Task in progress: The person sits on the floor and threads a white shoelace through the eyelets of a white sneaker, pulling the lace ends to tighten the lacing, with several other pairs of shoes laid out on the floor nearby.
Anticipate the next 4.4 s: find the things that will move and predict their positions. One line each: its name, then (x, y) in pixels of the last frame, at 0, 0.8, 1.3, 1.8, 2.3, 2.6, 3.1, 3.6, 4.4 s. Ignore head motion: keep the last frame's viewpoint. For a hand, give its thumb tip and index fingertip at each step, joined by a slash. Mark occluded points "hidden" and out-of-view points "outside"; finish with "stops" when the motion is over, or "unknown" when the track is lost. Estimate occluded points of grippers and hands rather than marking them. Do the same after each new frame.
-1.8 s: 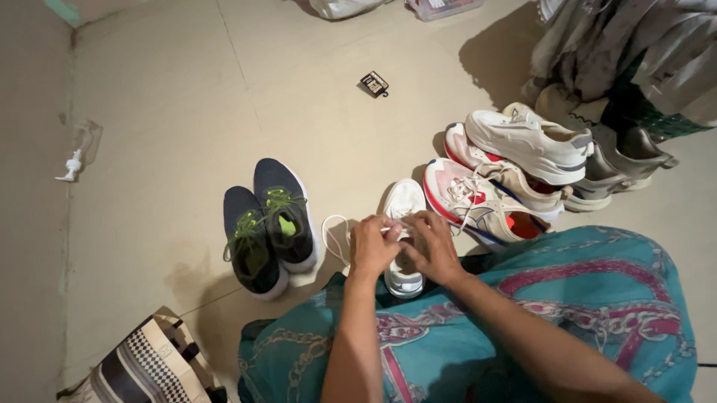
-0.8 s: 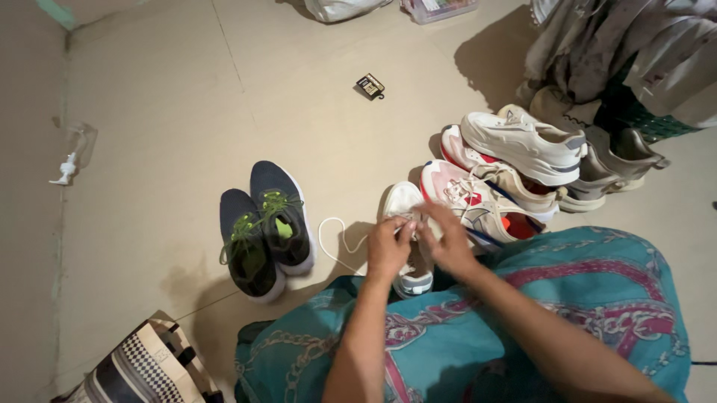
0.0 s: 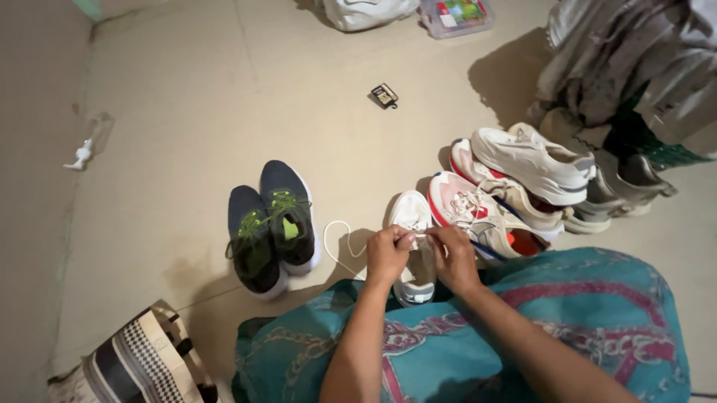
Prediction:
left hand: (411, 235)/(410, 237) (411, 248)/(404, 245) (402, 246)/(400, 242) (399, 249)/(405, 245) (408, 250)/(410, 247) (407, 243)/(406, 244) (383, 238)/(383, 232) (380, 252)/(373, 243) (398, 253)/(397, 237)
right hand: (430, 238)/(429, 232) (430, 245)/(428, 240) (426, 247)/(425, 240) (421, 252)/(422, 246) (422, 248)/(423, 244) (420, 250)/(423, 243) (422, 253)/(424, 243) (426, 253)/(429, 237) (425, 254)/(433, 229)

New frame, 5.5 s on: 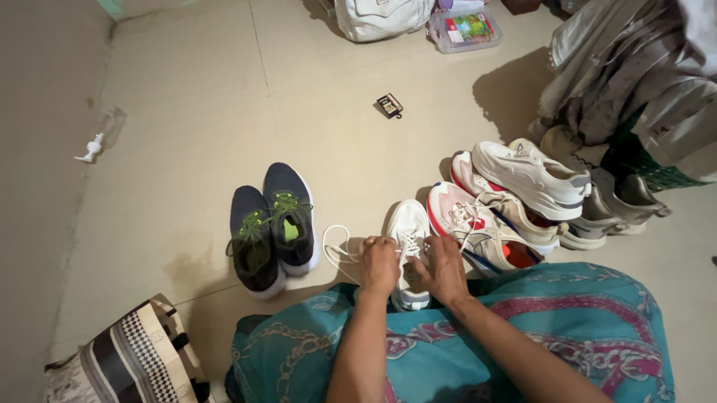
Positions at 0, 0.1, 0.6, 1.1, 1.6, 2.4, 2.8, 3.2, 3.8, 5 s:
white shoelace: (401, 246) (399, 246) (398, 248) (397, 248) (393, 251) (403, 246) (404, 246) (407, 242) (411, 242) (417, 239)
left hand: (392, 254)/(396, 249) (382, 252)/(384, 252) (383, 252)/(384, 248) (385, 254)/(382, 249) (368, 265)/(360, 262) (399, 251)/(397, 250) (398, 257)/(396, 256) (402, 233)/(401, 235) (399, 225)/(416, 221) (419, 248)/(417, 246)
right hand: (414, 260)/(427, 243) (416, 261)/(427, 243) (415, 261)/(424, 248) (415, 261)/(424, 250) (418, 260)/(421, 248) (417, 262)/(421, 249) (419, 262)/(422, 250) (418, 261)/(419, 248) (416, 258)/(413, 249) (428, 246)/(430, 243)

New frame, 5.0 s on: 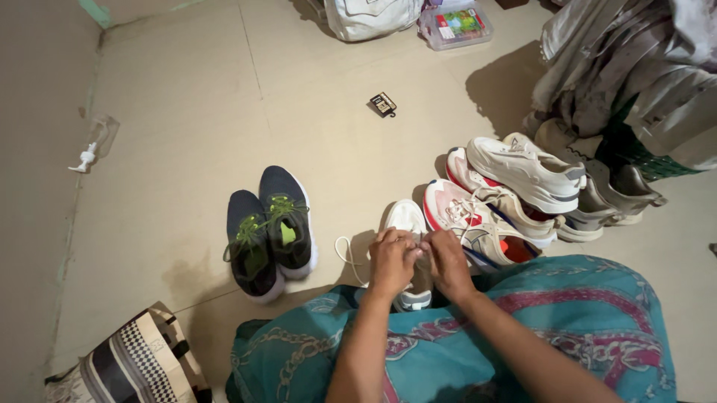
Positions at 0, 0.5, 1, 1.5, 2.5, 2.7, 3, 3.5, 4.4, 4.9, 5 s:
left hand: (416, 249)/(414, 247) (354, 231)/(351, 233) (390, 242)/(389, 241) (406, 252)/(405, 246) (405, 250)/(402, 243) (403, 241)/(401, 241) (404, 243)/(402, 242) (404, 244)/(402, 243) (408, 247)/(408, 245) (406, 252)/(409, 243) (405, 253)/(410, 242)
right hand: (425, 247)/(426, 244) (441, 234)/(442, 235) (428, 245)/(430, 241) (412, 271)/(412, 247) (420, 258)/(418, 247) stops

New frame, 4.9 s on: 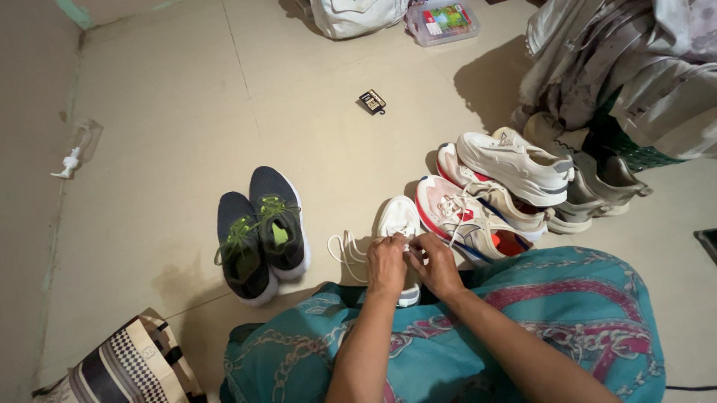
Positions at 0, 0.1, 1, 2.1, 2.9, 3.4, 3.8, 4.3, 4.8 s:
right hand: (408, 254)/(414, 245) (409, 253)/(415, 244) (410, 249)/(413, 245) (432, 237)/(432, 232) (427, 251)/(427, 244) (419, 249)/(420, 246) (419, 250)/(419, 242) (427, 250)/(427, 235) (429, 245)/(433, 233)

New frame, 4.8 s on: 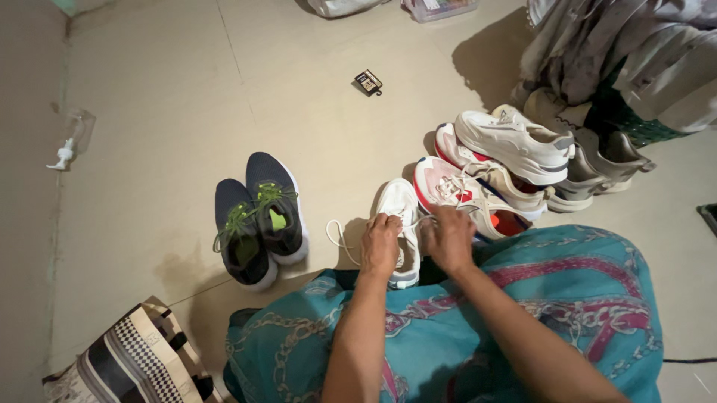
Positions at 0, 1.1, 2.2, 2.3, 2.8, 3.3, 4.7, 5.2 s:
white shoelace: (408, 224) (406, 224) (414, 223) (415, 223) (410, 218) (402, 219) (391, 215) (386, 216)
left hand: (398, 227)/(399, 225) (399, 229)/(402, 225) (403, 235)/(404, 224) (402, 244)/(407, 226) (394, 233)/(399, 224) (397, 222)/(401, 213) (403, 223)/(407, 220) (376, 218)/(380, 212)
right hand: (429, 225)/(432, 213) (413, 238)/(412, 231) (462, 206)/(465, 209) (459, 206)/(462, 210) (450, 207)/(452, 210) (421, 226)/(422, 218) (422, 226)/(423, 223) (427, 231)/(421, 212)

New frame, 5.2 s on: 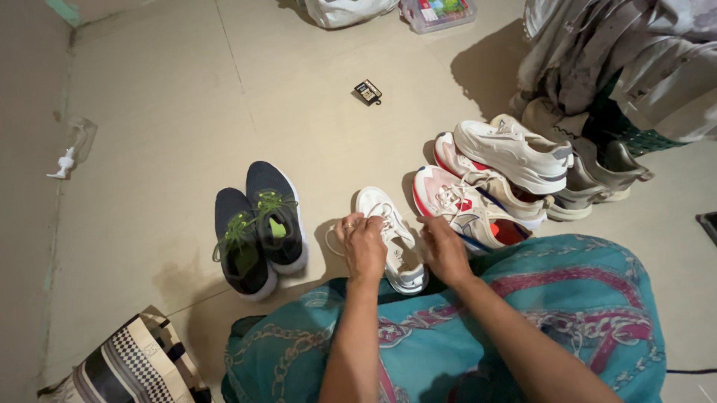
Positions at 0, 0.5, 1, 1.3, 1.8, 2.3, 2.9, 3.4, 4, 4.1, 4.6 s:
left hand: (376, 227)/(380, 220) (393, 223)/(394, 221) (382, 220)/(384, 217) (374, 219)/(375, 216) (373, 219)/(373, 217) (381, 225)/(374, 208) (397, 236)/(401, 235) (401, 236)/(400, 237) (404, 240)/(402, 236) (403, 240)/(400, 234) (399, 236)/(400, 234)
right hand: (427, 240)/(422, 220) (411, 242)/(414, 224) (421, 237)/(421, 231) (424, 241)/(416, 229) (416, 236)/(417, 232) (420, 240)/(416, 234) (414, 236)/(415, 231) (417, 234)/(415, 238) (413, 238)/(414, 236) (412, 240)/(412, 234) (414, 233)/(409, 233)

